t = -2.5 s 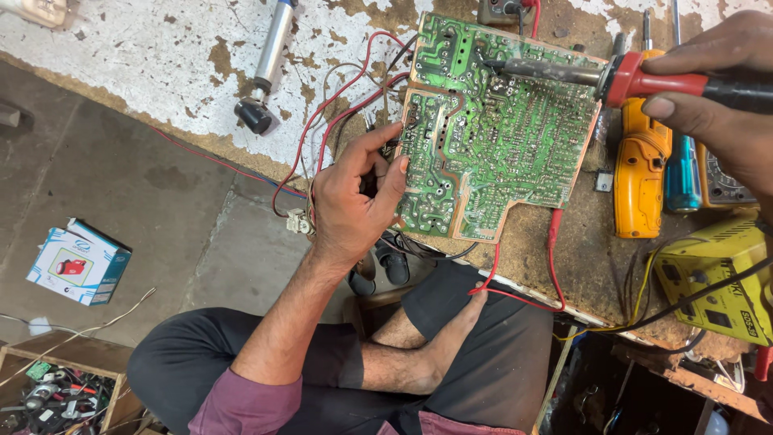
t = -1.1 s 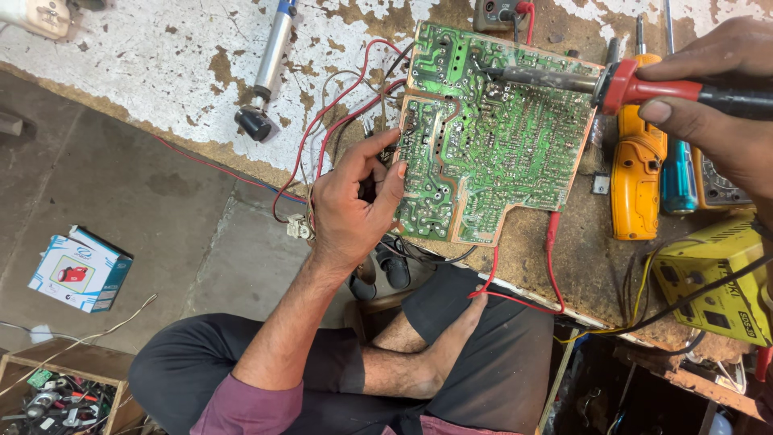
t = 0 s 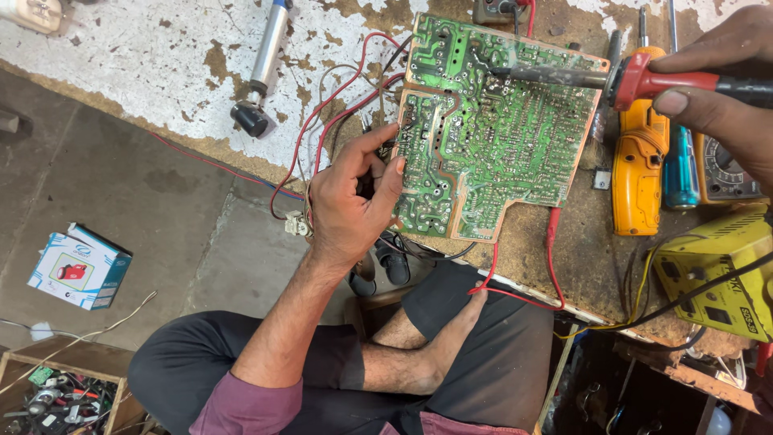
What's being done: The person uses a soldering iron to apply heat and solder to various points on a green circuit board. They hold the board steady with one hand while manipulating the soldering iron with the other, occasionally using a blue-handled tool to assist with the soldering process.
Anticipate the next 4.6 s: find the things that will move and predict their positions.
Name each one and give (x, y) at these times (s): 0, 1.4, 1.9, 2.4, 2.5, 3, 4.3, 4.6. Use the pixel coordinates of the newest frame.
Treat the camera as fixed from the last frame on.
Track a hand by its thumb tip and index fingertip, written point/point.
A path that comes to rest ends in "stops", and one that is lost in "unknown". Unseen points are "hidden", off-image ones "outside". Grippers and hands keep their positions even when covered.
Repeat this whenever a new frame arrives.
red and black soldering iron: (646, 82) (645, 80) (641, 78) (645, 80) (636, 79) outside outside outside
green circuit board: (493, 130) (492, 130) (492, 130) (494, 133) (492, 132) (488, 138) (452, 127) (460, 139)
left hand: (399, 165)/(389, 126) (402, 165)/(391, 128) (401, 165)/(390, 127) (401, 165)/(392, 126) (400, 165)/(391, 128) (396, 163)/(387, 128) (383, 159)/(373, 126) (393, 161)/(384, 129)
right hand: (661, 97)/(664, 61) (656, 105)/(657, 65) (654, 99)/(660, 58) (648, 97)/(651, 62) (650, 102)/(654, 67) outside outside outside

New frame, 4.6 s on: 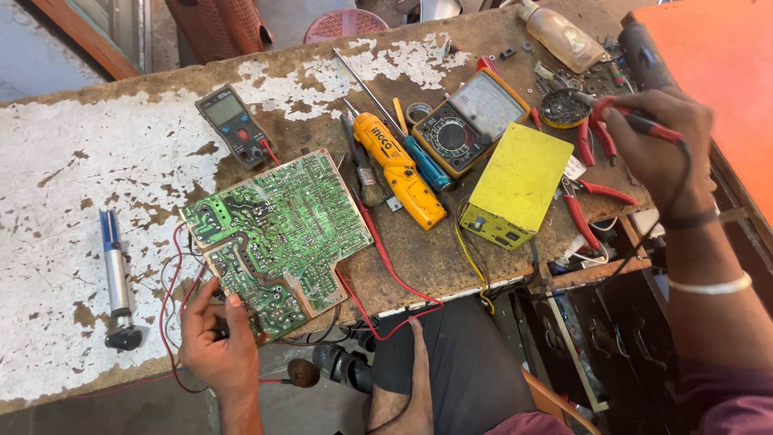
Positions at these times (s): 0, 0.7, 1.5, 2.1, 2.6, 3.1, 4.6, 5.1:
red and black soldering iron: (622, 114) outside (682, 195) (691, 168) (453, 87) (306, 103) (395, 116) (392, 117)
green circuit board: (278, 245) (258, 219) (274, 235) (279, 233) (283, 239) (267, 227) (273, 225) (275, 226)
right hand: (611, 113)/(614, 105) (769, 212)/outside (691, 206)/(699, 192) (687, 180)/(686, 173) (472, 96)/(460, 67) (315, 111)/(314, 93) (419, 115)/(394, 106) (417, 115)/(390, 103)

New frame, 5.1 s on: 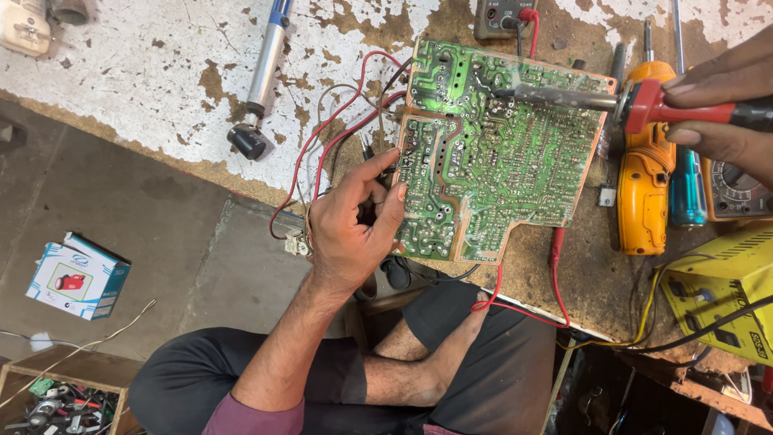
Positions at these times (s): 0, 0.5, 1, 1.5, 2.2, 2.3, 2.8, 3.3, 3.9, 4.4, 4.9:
red and black soldering iron: (658, 108) (657, 101) (654, 89) (656, 94) (654, 103) (660, 85) (754, 65) (725, 75) (592, 187) (596, 187) (597, 182)
right hand: (690, 130)/(677, 91) (685, 120)/(668, 83) (695, 99)/(681, 64) (690, 115)/(674, 78) (684, 157)/(645, 106) (676, 90)/(657, 74) (721, 60)/(705, 56) (689, 95)/(689, 73) (591, 212)/(589, 185) (587, 208)/(593, 188) (587, 205)/(592, 181)

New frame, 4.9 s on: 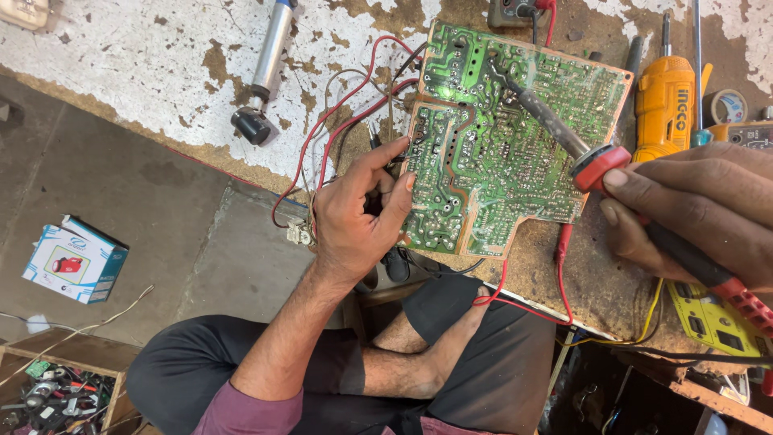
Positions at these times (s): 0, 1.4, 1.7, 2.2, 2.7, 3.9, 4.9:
red and black soldering iron: (612, 179) (625, 170) (622, 162) (630, 146) (630, 141) (605, 167) (622, 145)
right hand: (600, 202)/(607, 178) (623, 195)/(632, 171) (615, 182)/(629, 157) (630, 178)/(649, 139) (632, 171)/(646, 132) (603, 205)/(603, 178) (633, 191)/(631, 153)

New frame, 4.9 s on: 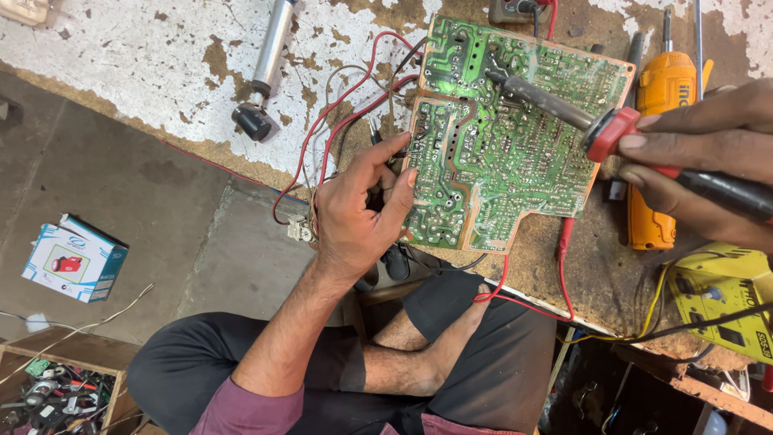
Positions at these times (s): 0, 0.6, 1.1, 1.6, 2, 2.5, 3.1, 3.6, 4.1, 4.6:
red and black soldering iron: (624, 140) (632, 125) (644, 109) (607, 119) (605, 113) (582, 143) (576, 151) (595, 124) (614, 110) (614, 105)
right hand: (635, 187)/(633, 149) (639, 159)/(651, 121) (658, 153)/(675, 99) (614, 162)/(634, 115) (614, 141)/(634, 113) (583, 183)/(580, 158) (578, 185)/(571, 162) (602, 165)/(615, 124) (624, 138)/(635, 101) (628, 134)/(640, 100)

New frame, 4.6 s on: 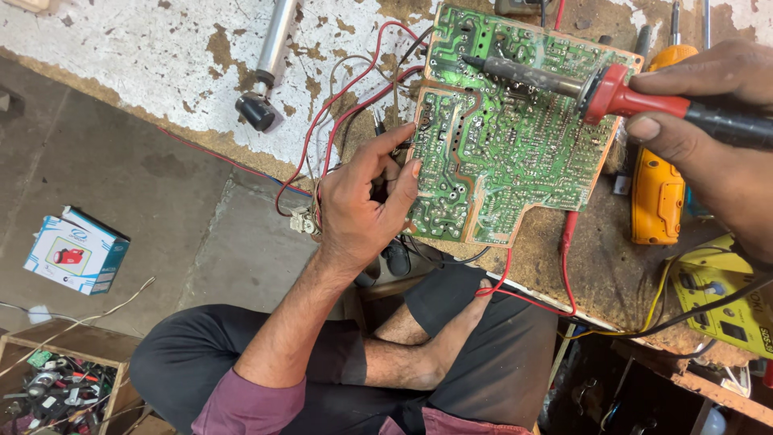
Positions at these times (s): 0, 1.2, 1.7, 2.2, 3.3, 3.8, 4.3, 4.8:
red and black soldering iron: (620, 98) (589, 139) (586, 145) (585, 144) (621, 101) (629, 108) (645, 107) (665, 111)
right hand: (633, 127)/(645, 93) (595, 182)/(595, 146) (593, 184)/(587, 156) (595, 185)/(585, 160) (636, 134)/(646, 95) (647, 131)/(665, 97) (656, 136)/(661, 92) (663, 141)/(678, 102)

